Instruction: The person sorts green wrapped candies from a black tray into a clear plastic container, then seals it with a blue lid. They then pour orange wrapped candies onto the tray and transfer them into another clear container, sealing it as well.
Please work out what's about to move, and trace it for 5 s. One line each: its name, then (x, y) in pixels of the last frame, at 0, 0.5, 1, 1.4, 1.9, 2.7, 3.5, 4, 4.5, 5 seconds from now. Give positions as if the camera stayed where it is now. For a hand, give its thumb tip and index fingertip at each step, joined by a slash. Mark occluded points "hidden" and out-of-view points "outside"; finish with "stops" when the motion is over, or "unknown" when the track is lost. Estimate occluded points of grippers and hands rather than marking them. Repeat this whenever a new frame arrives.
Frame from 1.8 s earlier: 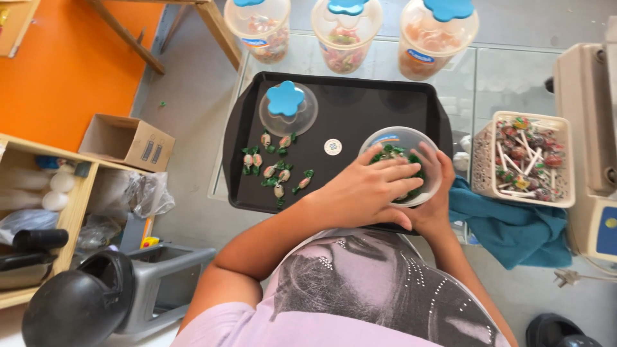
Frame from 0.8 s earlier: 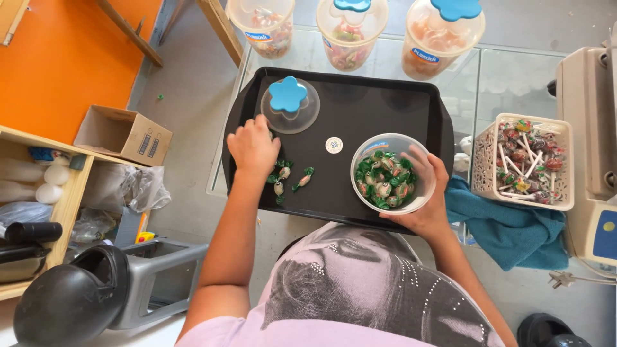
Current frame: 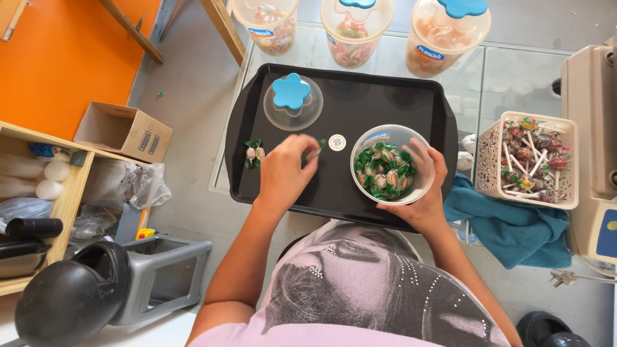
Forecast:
clear plastic container for green candies: (392, 166) (385, 166) (385, 167) (400, 165) (400, 162) (388, 160) (399, 164) (417, 164) (415, 163) (406, 211)
clear lid with blue flower knob: (292, 98) (292, 98) (292, 98) (292, 98) (292, 98) (292, 98) (292, 98) (292, 98) (292, 98) (304, 101)
green wrapped candy: (251, 153) (251, 153) (251, 153) (251, 153) (251, 153) hidden hidden (338, 145) hidden hidden
green wrapped candy: (260, 153) (260, 153) (260, 153) (260, 153) (260, 153) hidden (383, 138) hidden hidden hidden
green wrapped candy: (291, 175) (305, 151) (317, 130) hidden hidden hidden hidden hidden hidden hidden
left hand: (314, 160)/(315, 154) (294, 169)/(293, 158) (317, 126)/(318, 116) (324, 141)/(324, 120) (328, 123)/(337, 117) (272, 147)/(274, 134) (379, 148)/(388, 130) (331, 151)/(336, 141) (364, 147)/(379, 142) (314, 101)/(295, 71)
right hand: (375, 208)/(432, 149) (376, 206)/(431, 147) (375, 206)/(433, 145) (376, 206)/(434, 146) (376, 207)/(431, 145) (378, 206)/(434, 144) (377, 206)/(433, 146) (376, 207)/(430, 147) (374, 207)/(436, 149) (457, 221)/(478, 220)

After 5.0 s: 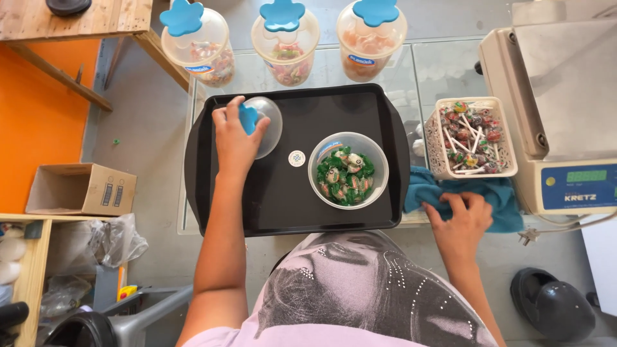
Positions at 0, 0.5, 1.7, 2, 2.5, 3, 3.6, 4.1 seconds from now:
clear lid with blue flower knob: (256, 125) (341, 148) (369, 157) (380, 145) (398, 109) (323, 99) (387, 147) (395, 174)
teal cloth: (465, 198) (381, 174) (444, 148) (491, 110) (378, 218) (478, 180) (471, 113) (455, 239)
left hand: (267, 123)/(241, 98) (340, 140)/(365, 140) (327, 125)/(345, 116) (323, 133)/(352, 97) (382, 165)/(407, 133) (329, 142)/(346, 119) (333, 163)/(367, 133) (393, 214)/(392, 135)
right hand: (425, 206)/(443, 201) (376, 200)/(372, 208) (382, 186)/(435, 144) (436, 151)/(496, 106) (386, 179)/(381, 138) (475, 174)/(479, 136) (393, 194)/(424, 146) (428, 214)/(407, 185)

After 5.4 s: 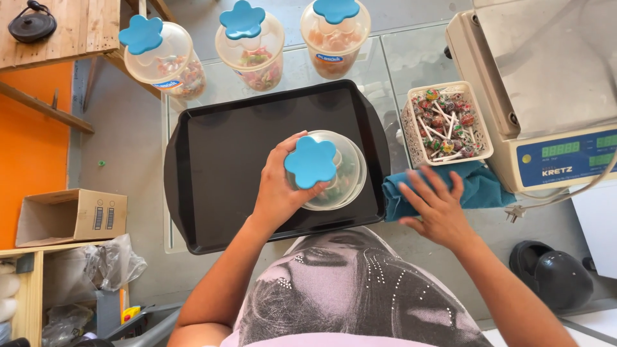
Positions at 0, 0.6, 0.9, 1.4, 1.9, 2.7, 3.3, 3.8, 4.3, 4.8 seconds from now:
clear plastic container for green candies: (334, 176) (334, 176) (334, 178) (357, 151) (420, 17) (414, 37) stops
clear lid with blue flower knob: (322, 167) (331, 166) (328, 168) (364, 135) outside (426, 10) stops
clear plastic container for orange candies: (334, 45) (334, 45) (334, 45) (334, 45) (334, 45) (334, 45) (318, 57) (246, 149) (230, 193) (249, 170)
clear lid with blue flower knob: (335, 17) (335, 17) (335, 17) (335, 17) (335, 17) (335, 17) (318, 37) (211, 145) (213, 133) (208, 135)
pile of orange wrapped candies: (334, 48) (334, 48) (334, 48) (334, 48) (334, 48) (334, 48) (319, 62) (246, 151) (219, 201) (200, 194)
left hand: (330, 187)/(303, 141) (344, 185)/(317, 140) (343, 193)/(318, 144) (306, 199)/(282, 150) (295, 203)/(273, 165) (292, 202)/(270, 163) (291, 207)/(267, 164) (236, 154)/(201, 111) (227, 146)/(197, 107) (253, 224)/(224, 184)
right hand: (395, 222)/(398, 185) (411, 191)/(406, 188) (336, 221)/(355, 157) (361, 192)/(417, 127) (398, 29)/outside (341, 75)/(396, 32) (297, 86)/(383, 41) (263, 186)/(266, 107) (255, 220)/(240, 151) (264, 187)/(248, 133)

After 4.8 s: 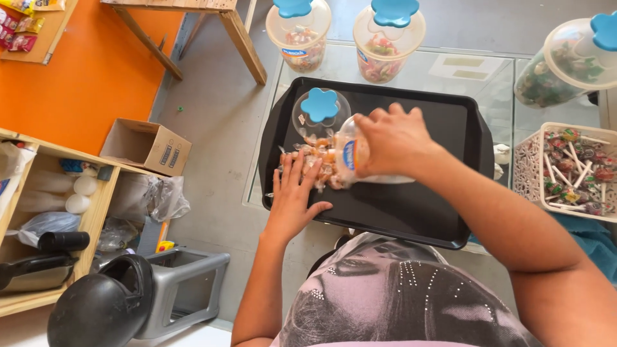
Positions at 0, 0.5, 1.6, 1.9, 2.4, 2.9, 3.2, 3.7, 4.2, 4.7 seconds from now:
teal cloth: (588, 241) (588, 241) (439, 202) (531, 196) (491, 147) (451, 185) (440, 168) (416, 147) (435, 167) (445, 247)
clear plastic container for orange candies: (366, 154) (408, 156) (413, 178) (449, 162) (430, 168) (448, 180) (446, 167) (449, 155) (449, 172) (465, 200)
pile of orange wrapped candies: (320, 162) (353, 159) stops
left hand: (332, 206)/(320, 160) (394, 209)/(380, 151) (410, 226)/(413, 230) (425, 202)/(450, 171) (439, 229)/(429, 224) (399, 170)/(417, 171) (394, 173)/(413, 188) (450, 202)/(397, 123) (424, 219)/(398, 135) (422, 224)/(483, 205)
right hand: (358, 175)/(357, 120) (403, 195)/(405, 118) (437, 222)/(445, 151) (503, 166)/(465, 128) (530, 159)/(492, 139) (510, 164)/(482, 144) (500, 192)/(480, 175) (501, 212)/(484, 197) (464, 199)/(452, 185) (464, 237)/(456, 223)

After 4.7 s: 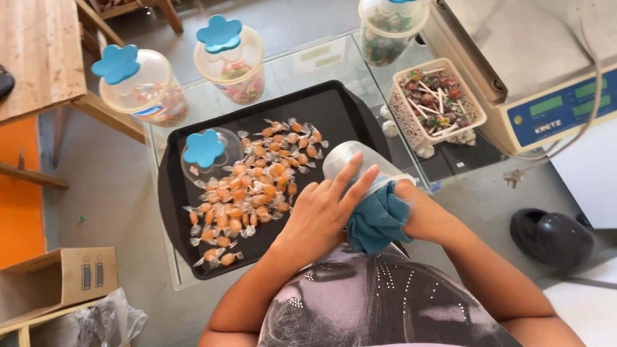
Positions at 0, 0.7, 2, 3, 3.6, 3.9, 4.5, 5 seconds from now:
teal cloth: (378, 218) (440, 161) (445, 148) stops
clear plastic container for orange candies: (364, 172) (346, 158) (348, 155) (347, 158) (349, 155) (352, 157) (356, 147) (357, 150)
left hand: (347, 211)/(378, 169) (357, 200)/(297, 145) (325, 130)/(321, 131) (306, 126)/(313, 113) (316, 149)/(317, 141) (313, 137)/(312, 128) (314, 132)/(308, 129) (304, 124)/(302, 118)
right hand: (383, 203)/(372, 194) (429, 183)/(427, 169) (337, 193)/(392, 126) (340, 199)/(377, 135) (388, 204)/(375, 118) (375, 196)/(364, 110) (377, 183)/(364, 109) (377, 187)/(360, 114)

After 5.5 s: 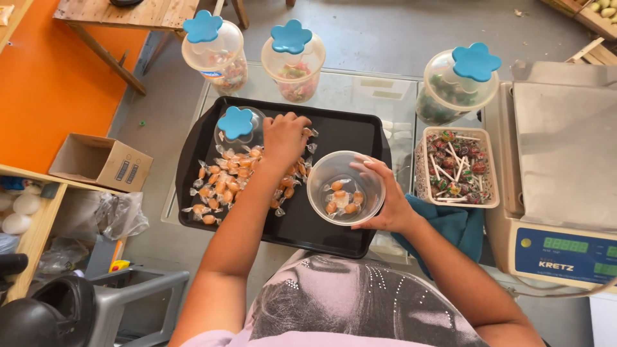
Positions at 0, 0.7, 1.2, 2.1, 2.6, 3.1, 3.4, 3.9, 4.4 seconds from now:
left hand: (307, 137)/(307, 127) (292, 138)/(300, 131) (320, 137)/(315, 131) (320, 152)/(318, 141) (329, 148)/(324, 136) (306, 174)/(303, 168) (317, 152)/(327, 146) (321, 155)/(315, 146) (301, 151)/(300, 145)

